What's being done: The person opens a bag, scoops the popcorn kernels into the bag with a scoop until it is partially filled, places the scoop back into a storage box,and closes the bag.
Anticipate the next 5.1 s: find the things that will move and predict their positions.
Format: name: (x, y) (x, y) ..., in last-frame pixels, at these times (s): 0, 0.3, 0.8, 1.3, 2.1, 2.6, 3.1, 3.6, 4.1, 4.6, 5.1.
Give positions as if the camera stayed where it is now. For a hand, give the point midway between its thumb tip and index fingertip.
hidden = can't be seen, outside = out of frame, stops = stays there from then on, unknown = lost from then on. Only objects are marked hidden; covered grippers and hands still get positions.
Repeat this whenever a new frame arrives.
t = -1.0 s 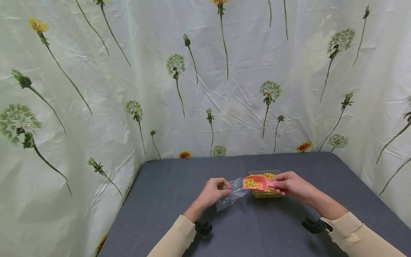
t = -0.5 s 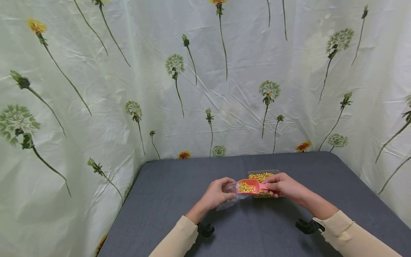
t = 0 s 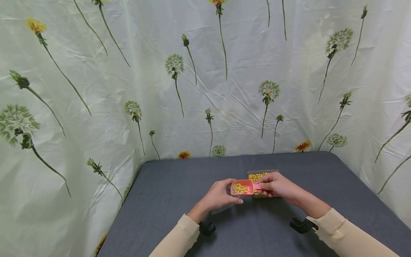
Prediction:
pink plastic scoop: (244, 188) (242, 188) (237, 186) (235, 183) (235, 178) (238, 171) (250, 166) (264, 173) (278, 178) (283, 174) (280, 174)
left hand: (240, 194) (239, 196) (239, 191) (239, 186) (235, 182) (231, 182) (228, 180) stops
right hand: (255, 186) (251, 186) (246, 183) (241, 182) (244, 177) (249, 170) (262, 165) (275, 171) (287, 174) (290, 169) (287, 171)

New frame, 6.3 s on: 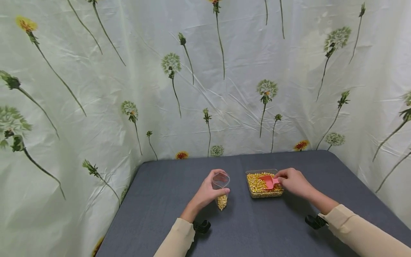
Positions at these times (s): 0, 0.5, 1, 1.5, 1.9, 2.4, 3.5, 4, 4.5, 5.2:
pink plastic scoop: (269, 182) (273, 183) (275, 183) (276, 182) (275, 181) (273, 178) (255, 171) (245, 172) (239, 174) (232, 179)
right hand: (276, 180) (283, 182) (286, 184) (286, 183) (286, 182) (284, 178) (266, 169) (257, 170) (249, 171) (241, 174)

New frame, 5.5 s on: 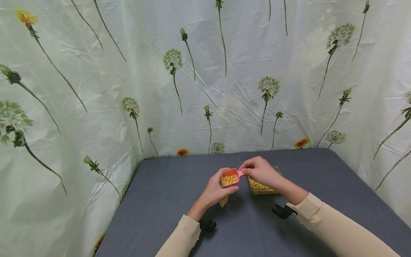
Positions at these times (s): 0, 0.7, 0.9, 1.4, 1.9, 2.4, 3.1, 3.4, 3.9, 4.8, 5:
pink plastic scoop: (231, 178) (228, 176) (227, 175) (228, 174) (232, 170) (245, 164) (263, 167) (269, 170) (274, 173) (276, 178) (276, 179)
left hand: (234, 179) (230, 177) (229, 177) (228, 176) stops
right hand: (239, 173) (236, 171) (234, 170) (236, 170) (241, 168) (255, 162) (272, 165) (277, 167) (280, 171) (280, 177) (280, 177)

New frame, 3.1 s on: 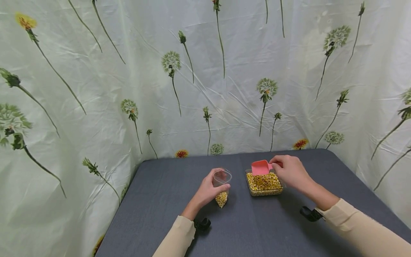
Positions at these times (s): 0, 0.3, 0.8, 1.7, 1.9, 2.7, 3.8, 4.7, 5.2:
pink plastic scoop: (261, 168) (268, 171) (273, 174) (275, 179) (275, 179) stops
right hand: (271, 165) (276, 168) (279, 172) (279, 178) (278, 177) (280, 176) (278, 180) (281, 180) (282, 181)

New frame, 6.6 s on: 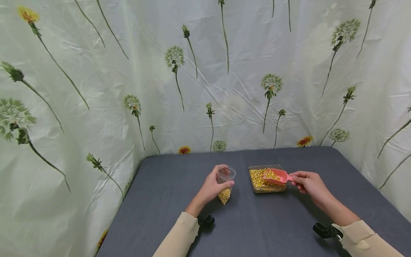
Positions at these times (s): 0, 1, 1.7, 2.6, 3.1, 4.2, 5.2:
pink plastic scoop: (277, 177) (275, 170) (267, 168) (253, 168) (244, 170) (236, 173) (233, 173)
right hand: (289, 178) (287, 171) (280, 168) (266, 167) (256, 169) (245, 169) (241, 170)

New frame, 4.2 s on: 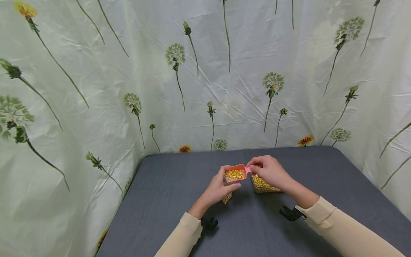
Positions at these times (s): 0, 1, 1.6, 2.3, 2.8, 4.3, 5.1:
pink plastic scoop: (237, 173) (234, 173) (235, 172) (235, 172) (240, 169) (273, 172) (281, 175)
right hand: (247, 169) (243, 170) (243, 170) (243, 170) (250, 166) (283, 169) (290, 170)

